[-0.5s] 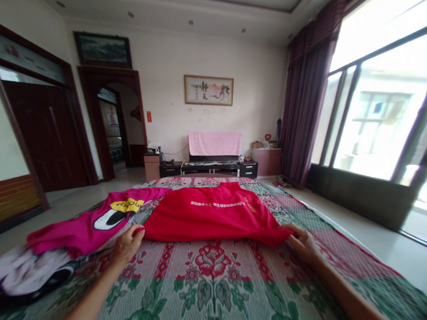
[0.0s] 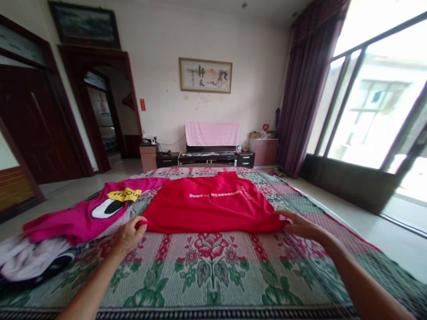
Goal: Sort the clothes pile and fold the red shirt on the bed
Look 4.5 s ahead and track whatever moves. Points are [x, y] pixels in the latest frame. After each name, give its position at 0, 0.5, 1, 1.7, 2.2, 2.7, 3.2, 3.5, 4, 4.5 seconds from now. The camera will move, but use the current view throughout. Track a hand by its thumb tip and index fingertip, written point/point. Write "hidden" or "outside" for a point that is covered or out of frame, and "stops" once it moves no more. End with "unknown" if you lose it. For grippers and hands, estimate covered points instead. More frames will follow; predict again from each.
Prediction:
red printed T-shirt: [211, 204] [206, 205] [206, 204] [208, 208] [209, 213] [206, 213] [206, 214] [210, 213] [211, 214] [209, 216]
left hand: [143, 224]/[145, 222] [142, 227]/[145, 223] [132, 223]/[137, 222] [135, 226]/[139, 228] unknown
right hand: [284, 225]/[272, 216] [266, 233]/[259, 229] [269, 223]/[269, 230] [274, 231]/[281, 235] [276, 239]/[289, 242] [273, 229]/[270, 231] [273, 241]/[272, 244] [271, 256]/[269, 257] [276, 257]/[279, 266] [287, 229]/[284, 234]

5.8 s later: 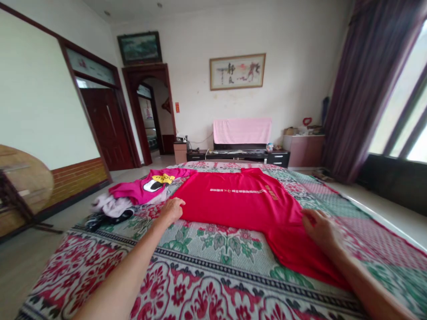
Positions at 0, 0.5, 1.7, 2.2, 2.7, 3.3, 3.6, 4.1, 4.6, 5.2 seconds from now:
red printed T-shirt: [230, 199] [228, 200] [227, 201] [223, 200] [226, 191] [226, 192] [225, 191] [225, 191] stops
left hand: [179, 208]/[186, 205] [165, 218]/[170, 219] [164, 220]/[168, 221] unknown
right hand: [304, 216]/[300, 213] [296, 222]/[291, 220] [291, 264]/[282, 251] [299, 235]/[296, 238] [267, 182]/[267, 183] [280, 194]/[279, 194] [263, 193]/[263, 191] [282, 186]/[280, 180] [290, 213]/[284, 209] [293, 210]/[283, 206]

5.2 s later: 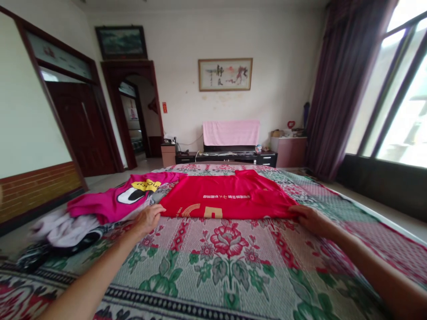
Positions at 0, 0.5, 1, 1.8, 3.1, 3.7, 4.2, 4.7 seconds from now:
red printed T-shirt: [223, 196] [223, 197] [223, 202] [218, 216] [218, 215] [218, 214] [222, 215] [221, 215]
left hand: [158, 214]/[165, 213] [153, 211]/[160, 209] [148, 214]/[153, 217] [157, 217]/[144, 223] [211, 226]/[213, 222] [211, 224]/[213, 222] [208, 223]/[210, 220] [155, 218]/[160, 216]
right hand: [298, 217]/[285, 211] [301, 211]/[295, 213] [308, 219]/[309, 225] [313, 222]/[314, 230] [263, 205]/[260, 202] [292, 211]/[295, 212] [284, 205]/[285, 206] [255, 220]/[250, 221]

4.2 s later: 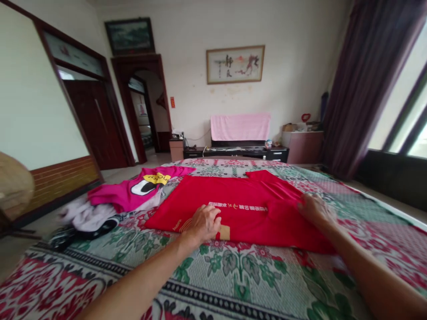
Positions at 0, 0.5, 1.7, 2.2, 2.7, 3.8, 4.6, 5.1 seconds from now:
left hand: [217, 217]/[219, 214] [165, 210]/[170, 208] [184, 206]/[182, 201] unknown
right hand: [296, 201]/[297, 202] [265, 216]/[260, 216] [299, 194]/[293, 193] [308, 209]/[317, 219] [334, 221]/[348, 236] [361, 245]/[356, 251] [267, 201]/[269, 200] [269, 197]/[269, 195]

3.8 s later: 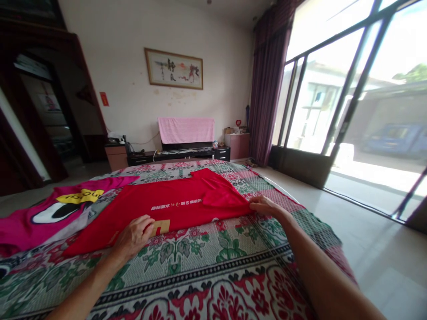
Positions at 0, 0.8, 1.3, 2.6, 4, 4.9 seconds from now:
left hand: [152, 224]/[154, 222] [153, 225]/[155, 221] [153, 225]/[155, 221] [204, 206]/[201, 198] [203, 207]/[201, 199] [164, 220]/[165, 214]
right hand: [251, 206]/[250, 211] [203, 193]/[205, 192] [204, 189]/[205, 188] [222, 187]/[220, 181] [207, 194]/[207, 190] [233, 186]/[230, 185]

